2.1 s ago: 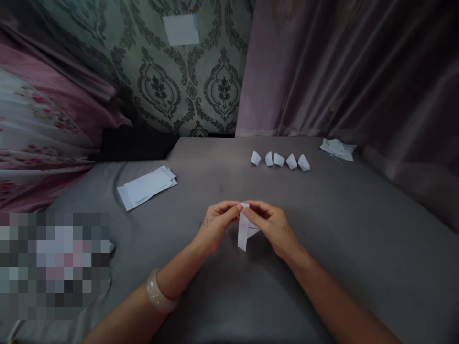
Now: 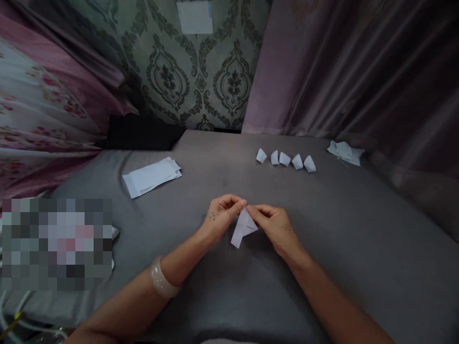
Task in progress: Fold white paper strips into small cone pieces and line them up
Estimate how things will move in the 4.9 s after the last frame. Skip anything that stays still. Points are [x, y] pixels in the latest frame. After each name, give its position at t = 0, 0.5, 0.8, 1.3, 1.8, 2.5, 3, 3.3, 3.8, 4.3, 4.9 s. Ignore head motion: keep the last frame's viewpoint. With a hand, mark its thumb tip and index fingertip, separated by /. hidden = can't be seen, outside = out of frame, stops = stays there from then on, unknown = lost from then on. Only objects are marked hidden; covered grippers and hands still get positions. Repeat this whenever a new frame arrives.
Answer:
white folded paper piece: [245, 225] [246, 229] [250, 231] [260, 233] [254, 198] [260, 207] [246, 205] [242, 200] [241, 196] stops
left hand: [250, 202]/[246, 208] [250, 203]/[247, 209] [253, 205]/[249, 211] [246, 216]/[261, 211] [254, 216]/[252, 219] [259, 218]/[257, 214] [245, 199]/[245, 199] [242, 196]/[241, 196] [238, 195]/[241, 190] [239, 196]/[243, 191] [241, 198]/[243, 192]
right hand: [247, 207]/[242, 211] [247, 209]/[246, 212] [249, 210]/[248, 214] [254, 213]/[257, 217] [252, 211]/[249, 201] [260, 201]/[257, 202] [253, 205]/[254, 199] [248, 208]/[242, 198] [242, 209]/[238, 188] [245, 205]/[239, 192] [249, 204]/[248, 199]

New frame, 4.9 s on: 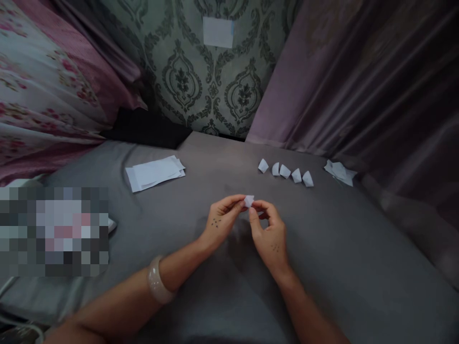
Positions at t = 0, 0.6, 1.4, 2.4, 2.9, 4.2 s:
white folded paper piece: [249, 202] [250, 200] [252, 202] [251, 207] [252, 209] [247, 220]
left hand: [247, 203]/[248, 198] [246, 204]/[247, 198] [251, 208]/[251, 201] [252, 209]/[252, 203] [253, 211]/[255, 203] [249, 204]/[252, 206]
right hand: [253, 210]/[253, 205] [256, 212]/[252, 206] [255, 212]/[251, 207] [256, 212]/[248, 203] [256, 209]/[251, 208] [250, 215]/[246, 215]

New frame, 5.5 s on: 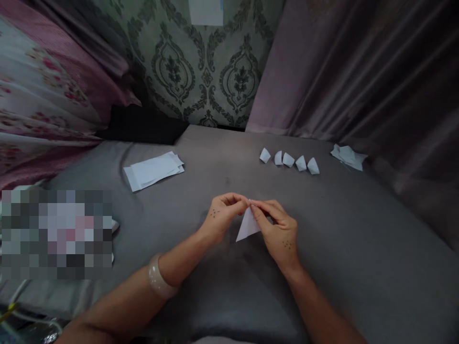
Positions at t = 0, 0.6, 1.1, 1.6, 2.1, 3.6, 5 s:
white folded paper piece: [248, 224] [245, 222] [251, 224] [250, 226] [249, 220] [264, 202] [255, 189]
left hand: [249, 203]/[249, 205] [248, 200]/[249, 202] [253, 202]/[251, 205] [253, 204]/[251, 208] [254, 199]/[248, 202] [264, 198]/[262, 199] [249, 194]/[248, 192]
right hand: [255, 208]/[249, 203] [257, 215]/[247, 199] [261, 209]/[252, 202] [253, 208]/[249, 208] [248, 204]/[245, 206] [267, 189]/[264, 193] [259, 196]/[254, 198]

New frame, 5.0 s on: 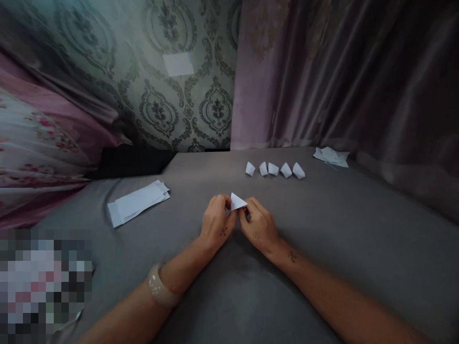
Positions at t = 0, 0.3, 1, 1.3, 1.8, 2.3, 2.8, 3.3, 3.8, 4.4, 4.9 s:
white folded paper piece: [237, 202] [232, 204] [233, 206] [236, 212] [244, 211] [245, 217] [239, 209] [237, 211] [238, 209] [239, 205] [241, 202]
left hand: [233, 208]/[231, 206] [232, 207]/[236, 196] [230, 207]/[235, 196] [237, 206]/[234, 194] [236, 208]/[240, 196] [245, 209]/[247, 210] [237, 202]/[241, 209] [239, 201]/[241, 205] [237, 200]/[238, 207] [236, 200]/[231, 210] [236, 200]/[232, 210]
right hand: [242, 208]/[239, 212] [239, 210]/[238, 214] [243, 198]/[238, 198] [241, 200]/[237, 201] [245, 200]/[243, 203] [243, 200]/[241, 206] [243, 198]/[240, 208] [241, 203]/[240, 209] [232, 217]/[232, 218] [236, 209]/[234, 215] [238, 208]/[237, 213]

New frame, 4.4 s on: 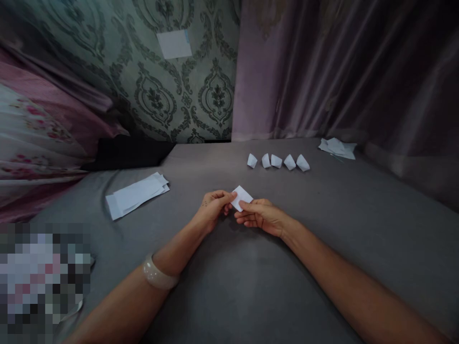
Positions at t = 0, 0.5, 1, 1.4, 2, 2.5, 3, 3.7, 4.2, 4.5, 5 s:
white folded paper piece: [241, 198] [244, 195] [243, 193] [244, 202] [238, 196] [242, 201] [241, 215] stops
left hand: [238, 193]/[233, 203] [238, 193]/[234, 203] [240, 192]/[242, 196] [244, 199]/[243, 204] [240, 198]/[242, 194] [239, 203]/[243, 202] [232, 214]/[244, 214] [235, 228]/[239, 223] [239, 217]/[239, 220] [236, 212]/[236, 216] [236, 207]/[235, 215]
right hand: [238, 202]/[236, 209] [240, 202]/[239, 206] [239, 199]/[237, 198] [245, 192]/[244, 196] [245, 195]/[242, 196] [248, 198]/[241, 199] [248, 211]/[240, 207] [260, 227]/[244, 222] [248, 219]/[245, 217] [250, 214]/[247, 217] [250, 210]/[250, 217]

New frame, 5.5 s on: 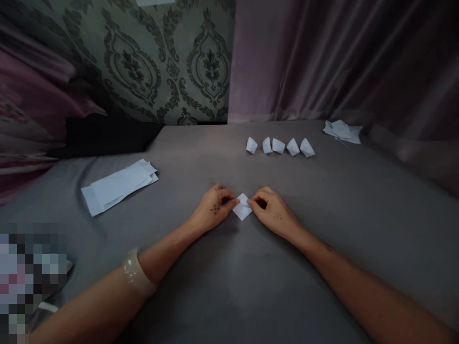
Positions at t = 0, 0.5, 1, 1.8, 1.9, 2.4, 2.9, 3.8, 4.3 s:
left hand: [239, 200]/[237, 205] [238, 208]/[240, 210] [238, 200]/[235, 208] [237, 199]/[232, 204] [237, 199]/[232, 205] [237, 198]/[231, 204] [239, 199]/[242, 202] [237, 212]/[245, 207] [228, 213]/[234, 210]
right hand: [250, 201]/[252, 207] [245, 212]/[242, 212] [247, 199]/[245, 207] [246, 197]/[251, 207] [246, 197]/[252, 207] [246, 197]/[252, 206] [247, 199]/[256, 205] [265, 213]/[246, 208] [255, 218]/[237, 209]

